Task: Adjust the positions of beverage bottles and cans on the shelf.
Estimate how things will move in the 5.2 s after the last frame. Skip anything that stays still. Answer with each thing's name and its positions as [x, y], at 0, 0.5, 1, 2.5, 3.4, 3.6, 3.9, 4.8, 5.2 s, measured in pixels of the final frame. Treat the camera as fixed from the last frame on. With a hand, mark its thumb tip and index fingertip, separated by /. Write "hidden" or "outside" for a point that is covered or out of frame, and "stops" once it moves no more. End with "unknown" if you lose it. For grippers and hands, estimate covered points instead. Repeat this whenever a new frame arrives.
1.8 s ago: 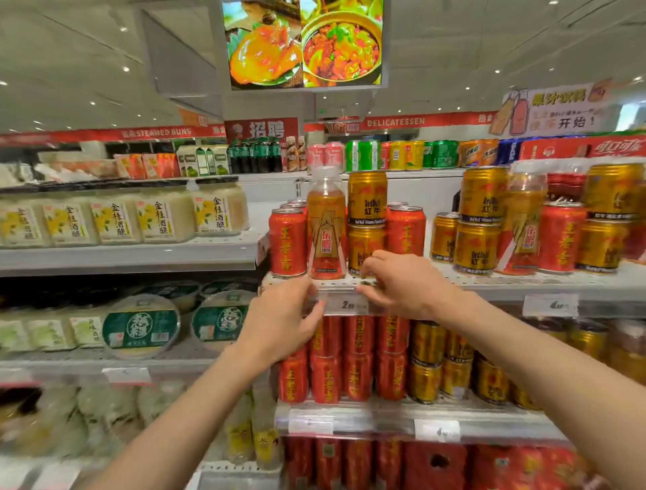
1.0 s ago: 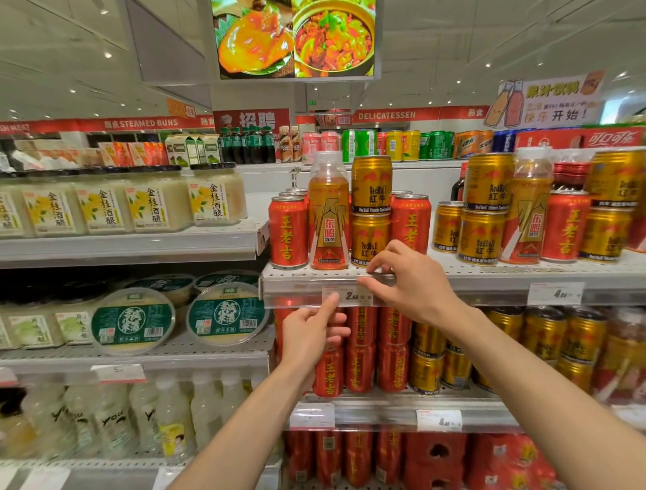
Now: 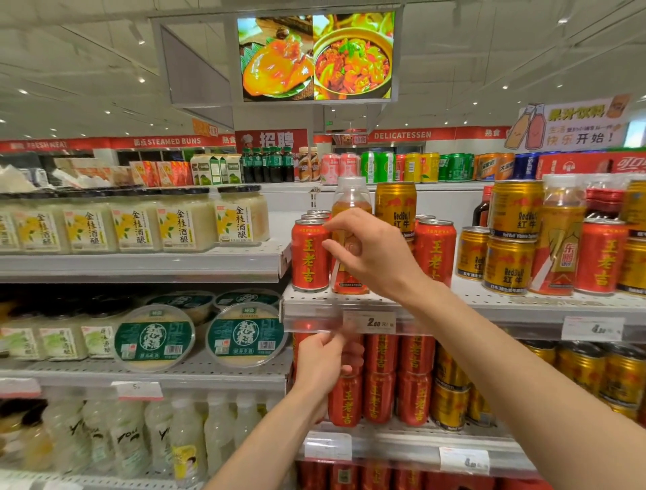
left hand: [354, 321]/[359, 343] [352, 321]/[360, 341] [353, 322]/[359, 340] [360, 320]/[362, 342] [366, 319]/[362, 336] stops
right hand: [326, 242]/[328, 227] [308, 242]/[308, 214] [314, 260]/[308, 216] [354, 271]/[375, 208] [399, 235]/[424, 188] [395, 227]/[422, 181] [392, 226]/[418, 186] [441, 259]/[470, 231] [429, 271]/[451, 243]

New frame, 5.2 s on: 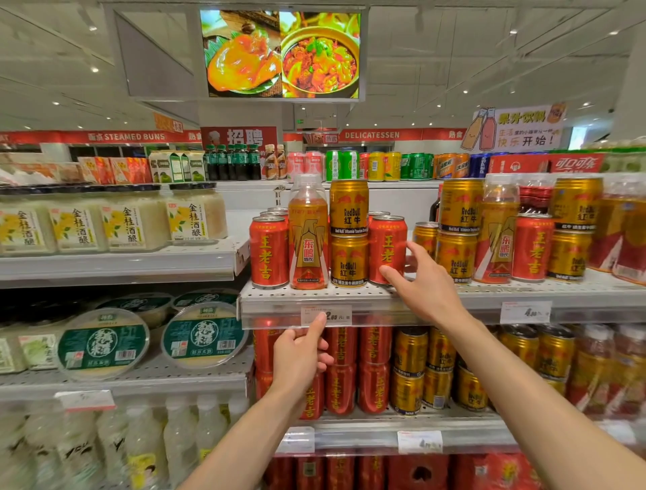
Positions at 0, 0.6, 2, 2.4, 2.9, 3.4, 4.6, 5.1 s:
left hand: [323, 313]/[320, 332] [313, 314]/[317, 337] [505, 363]/[500, 353] [516, 312]/[514, 335] [522, 312]/[497, 320] [521, 312]/[504, 307] [516, 313]/[503, 310] [522, 314]/[513, 309]
right hand: [382, 265]/[403, 238] [379, 272]/[408, 240] [592, 356]/[584, 340] [558, 302]/[559, 286] [543, 303]/[550, 292] [547, 297]/[549, 289] [477, 214]/[478, 170] [529, 218]/[543, 176]

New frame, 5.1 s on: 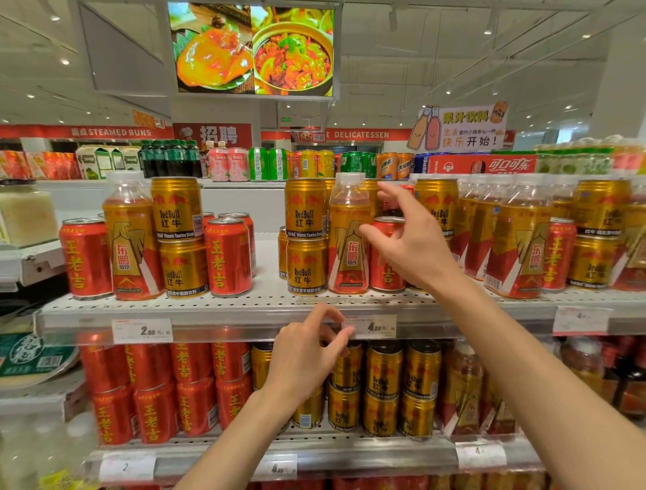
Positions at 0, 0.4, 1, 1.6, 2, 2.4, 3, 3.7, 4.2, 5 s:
left hand: [356, 330]/[344, 324] [355, 329]/[342, 325] [356, 327]/[344, 320] [362, 331]/[351, 321] [361, 331]/[350, 320] [364, 331]/[353, 317] [367, 332]/[355, 321] [367, 332]/[355, 321] [349, 353]/[344, 336] [439, 421]/[428, 399]
right hand: [361, 223]/[381, 177] [352, 243]/[371, 182] [365, 247]/[376, 190] [393, 262]/[399, 210] [391, 262]/[399, 212] [396, 261]/[404, 214] [432, 225]/[454, 208] [432, 226]/[452, 207] [430, 322]/[443, 290] [532, 438]/[522, 420]

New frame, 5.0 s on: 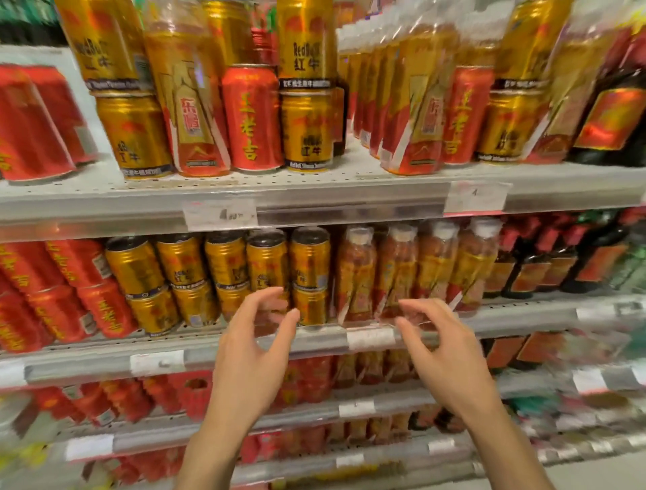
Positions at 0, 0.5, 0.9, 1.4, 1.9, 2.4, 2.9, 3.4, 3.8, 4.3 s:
left hand: [295, 310]/[287, 290] [438, 243]/[423, 219] [457, 213]/[452, 183] [468, 177]/[447, 179] [461, 180]/[436, 199] [463, 181]/[444, 213] [464, 180]/[448, 210] [464, 179]/[446, 211] stops
right hand: [398, 320]/[395, 304] [530, 240]/[527, 220] [501, 183]/[503, 174] [499, 175]/[501, 174] [499, 174]/[501, 176] [504, 112]/[499, 102] [445, 72]/[455, 8] [464, 64]/outside [471, 97]/[476, 58] [475, 99]/[478, 65]

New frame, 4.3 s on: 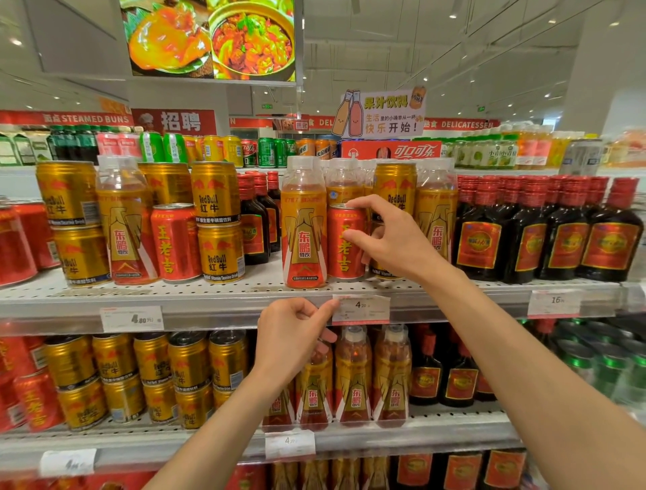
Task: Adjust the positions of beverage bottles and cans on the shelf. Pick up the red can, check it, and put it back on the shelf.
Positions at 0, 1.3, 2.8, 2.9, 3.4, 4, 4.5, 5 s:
left hand: [339, 297]/[328, 325] [340, 293]/[329, 321] [339, 294]/[331, 321] [339, 295]/[329, 322] [305, 381]/[294, 349] [357, 405]/[340, 378] [339, 299]/[331, 278] [319, 288]/[314, 271]
right hand: [346, 231]/[349, 206] [385, 208]/[417, 195] [420, 240]/[459, 223] [424, 243]/[457, 224] [377, 417]/[386, 381] [464, 424]/[456, 402] [434, 292]/[429, 274] [345, 229]/[348, 201]

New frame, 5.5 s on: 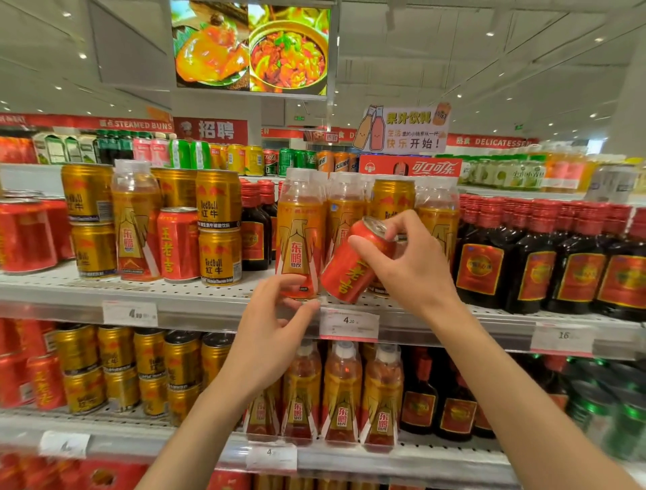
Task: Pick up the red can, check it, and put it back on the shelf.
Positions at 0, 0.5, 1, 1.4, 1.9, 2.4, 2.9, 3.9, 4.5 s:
red Wanglaoji can: [355, 261] [372, 340] [217, 393] [99, 332] [114, 287] [104, 288] [135, 279] outside outside
left hand: [316, 297]/[309, 276] [356, 344]/[344, 323] [139, 402]/[163, 370] [11, 330]/[39, 312] [46, 275]/[63, 266] [22, 276]/[55, 264] [55, 275]/[87, 261] outside outside
right hand: [355, 238]/[388, 241] [408, 313]/[413, 319] [218, 374]/[237, 352] [74, 306]/[109, 290] [100, 260]/[123, 252] [65, 253]/[114, 254] [108, 240]/[145, 238] outside outside

